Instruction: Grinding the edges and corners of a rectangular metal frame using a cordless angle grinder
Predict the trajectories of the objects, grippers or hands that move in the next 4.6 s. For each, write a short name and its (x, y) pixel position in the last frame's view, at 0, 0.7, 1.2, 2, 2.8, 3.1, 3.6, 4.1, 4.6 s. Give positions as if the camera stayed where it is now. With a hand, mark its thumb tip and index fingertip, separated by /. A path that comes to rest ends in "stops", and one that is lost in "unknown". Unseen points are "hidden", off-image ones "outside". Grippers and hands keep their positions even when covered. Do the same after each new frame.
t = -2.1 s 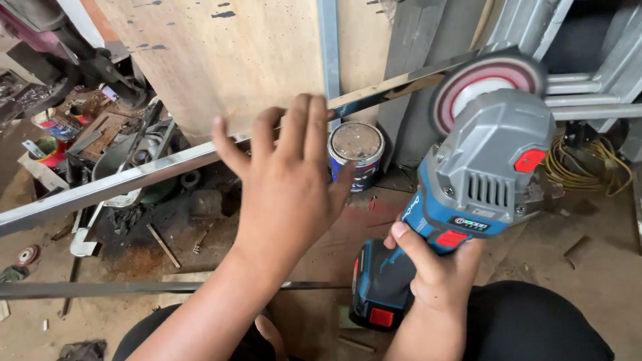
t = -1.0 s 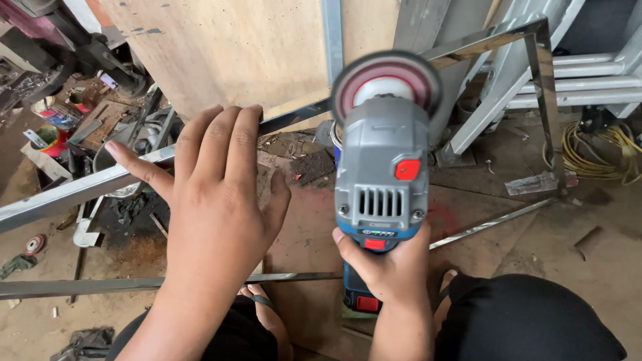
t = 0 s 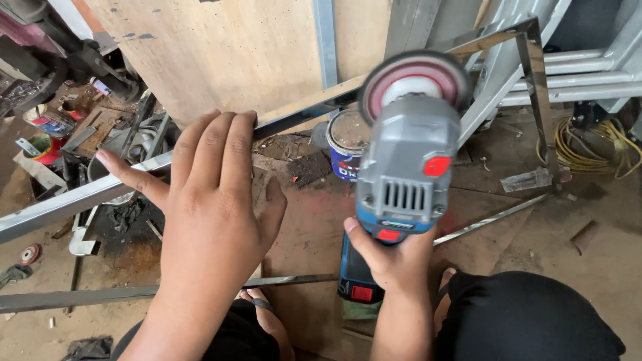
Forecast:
blue and gray cordless angle grinder: (401, 189) (388, 193) (369, 196) (357, 195) (392, 182) (466, 168) (496, 184) (460, 182) (403, 192)
shiny rectangular metal frame: (286, 119) (288, 118) (290, 119) (282, 120) (278, 117) (285, 116) (300, 116) (296, 118) (290, 119)
left hand: (275, 189)/(250, 115) (272, 182)/(246, 117) (275, 180)/(248, 117) (272, 180)/(242, 118) (265, 184)/(228, 123) (242, 197)/(211, 133) (268, 179)/(239, 122) (271, 182)/(245, 124) (274, 186)/(244, 117)
right hand: (358, 225)/(393, 183) (351, 230)/(374, 193) (341, 238)/(357, 211) (334, 246)/(349, 213) (360, 225)/(372, 208) (407, 198)/(437, 166) (432, 215)/(483, 168) (402, 225)/(430, 185) (362, 239)/(374, 222)

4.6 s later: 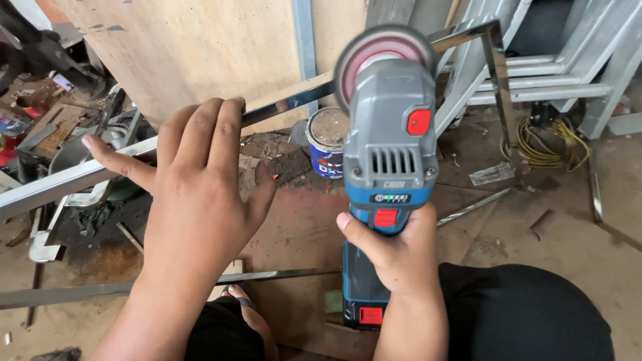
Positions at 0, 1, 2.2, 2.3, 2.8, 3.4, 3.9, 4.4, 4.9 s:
blue and gray cordless angle grinder: (388, 175) (403, 175) (505, 193) (518, 208) (523, 209) (503, 192) (502, 187) (509, 185) (454, 151)
shiny rectangular metal frame: (281, 103) (277, 109) (278, 108) (280, 107) (279, 102) (279, 103) (257, 109) (230, 109) (237, 121)
left hand: (265, 170)/(236, 100) (268, 174)/(239, 103) (270, 172)/(239, 107) (269, 172)/(237, 105) (265, 161)/(228, 104) (242, 163)/(224, 100) (216, 182)/(185, 119) (225, 164)/(174, 110) (204, 195)/(161, 131)
right hand: (350, 221)/(361, 204) (359, 215)/(368, 202) (516, 216)/(470, 166) (553, 239)/(498, 173) (574, 239)/(505, 183) (539, 214)/(468, 175) (549, 214)/(459, 169) (591, 184)/(475, 134) (413, 182)/(431, 165)

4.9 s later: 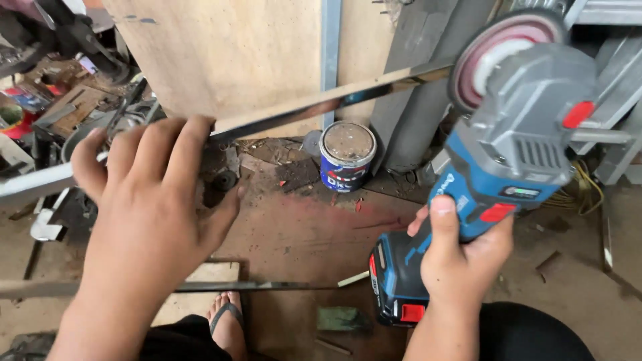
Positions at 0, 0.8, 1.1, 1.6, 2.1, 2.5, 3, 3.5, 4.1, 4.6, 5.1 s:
blue and gray cordless angle grinder: (492, 175) (479, 173) (465, 172) (476, 169) (407, 167) (461, 173) (420, 174) (403, 173) (493, 153) (518, 149) (511, 151)
shiny rectangular metal frame: (276, 116) (298, 109) (297, 107) (297, 106) (290, 106) (298, 107) (293, 103) (293, 106) (305, 104) stops
left hand: (233, 186)/(201, 117) (207, 203)/(195, 124) (214, 199)/(195, 118) (215, 199)/(198, 118) (213, 198)/(197, 116) (221, 203)/(201, 120) (219, 198)/(205, 116) (224, 200)/(207, 114) (220, 201)/(203, 120) (214, 197)/(187, 123) (215, 197)/(196, 121)
right hand: (444, 201)/(464, 186) (425, 208)/(456, 193) (415, 207)/(454, 181) (424, 205)/(457, 191) (378, 223)/(417, 186) (412, 208)/(451, 187) (385, 218)/(423, 184) (372, 225)/(414, 185) (444, 177)/(468, 174) (471, 172)/(502, 161) (463, 167)/(491, 156)

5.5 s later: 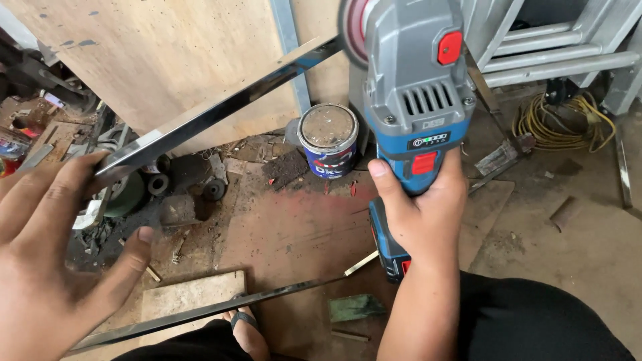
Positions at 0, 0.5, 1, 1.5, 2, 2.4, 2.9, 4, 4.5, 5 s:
blue and gray cordless angle grinder: (419, 125) (449, 122) (483, 108) (455, 115) (450, 120) (452, 121) (444, 126) (419, 139) (400, 145) (422, 149)
shiny rectangular metal frame: (221, 106) (222, 105) (234, 108) (222, 103) (226, 105) (226, 104) (224, 105) (229, 112) (225, 104) (215, 125)
left hand: (133, 231)/(94, 152) (131, 232)/(90, 151) (139, 238)/(103, 157) (136, 236)/(98, 154) (138, 237)/(97, 152) (140, 240)/(97, 152) (140, 240)/(98, 154) (163, 240)/(121, 155) (202, 205)/(157, 114) (211, 198)/(145, 114)
right hand: (379, 168)/(411, 134) (402, 154)/(434, 134) (436, 133)/(465, 119) (409, 144)/(437, 129) (403, 145)/(429, 127) (407, 146)/(429, 134) (400, 153)/(420, 137) (378, 180)/(404, 155) (364, 188)/(391, 163) (383, 188)/(404, 167)

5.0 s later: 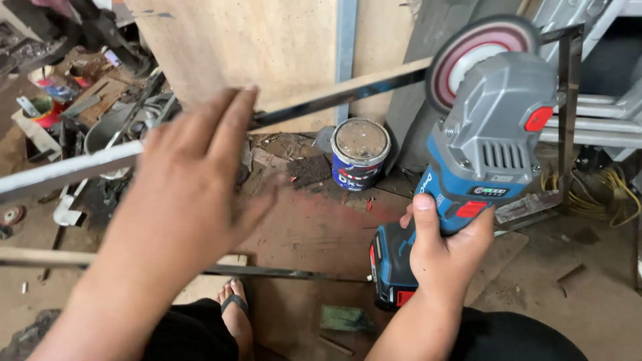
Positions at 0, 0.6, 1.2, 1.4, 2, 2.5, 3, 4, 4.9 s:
blue and gray cordless angle grinder: (471, 170) (464, 177) (423, 175) (426, 174) (398, 174) (386, 174) (407, 173) (461, 172) (421, 169)
shiny rectangular metal frame: (301, 106) (268, 122) (275, 107) (278, 103) (273, 105) (270, 104) (272, 104) (280, 102) (273, 102)
left hand: (278, 171)/(245, 83) (240, 182)/(213, 118) (243, 167)/(214, 104) (241, 171)/(214, 101) (236, 167)/(210, 101) stops
right hand: (426, 198)/(449, 184) (415, 203)/(438, 190) (376, 213)/(419, 182) (378, 208)/(429, 176) (352, 210)/(394, 182) (341, 210)/(385, 180) (358, 208)/(402, 181) (404, 198)/(440, 187) (371, 201)/(416, 174)

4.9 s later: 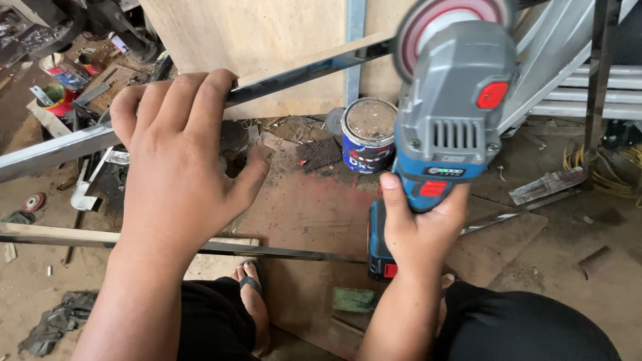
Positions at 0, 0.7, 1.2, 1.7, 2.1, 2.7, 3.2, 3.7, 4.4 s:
blue and gray cordless angle grinder: (443, 145) (444, 146) (455, 147) (427, 146) (417, 146) (419, 144) (422, 145) (376, 147) (392, 142)
right hand: (390, 179)/(438, 151) (389, 178)/(444, 149) (398, 178)/(447, 154) (383, 184)/(431, 156) (373, 186)/(419, 156) (372, 186)/(419, 155) (376, 187)/(421, 156) (345, 194)/(390, 159) (350, 189)/(392, 158)

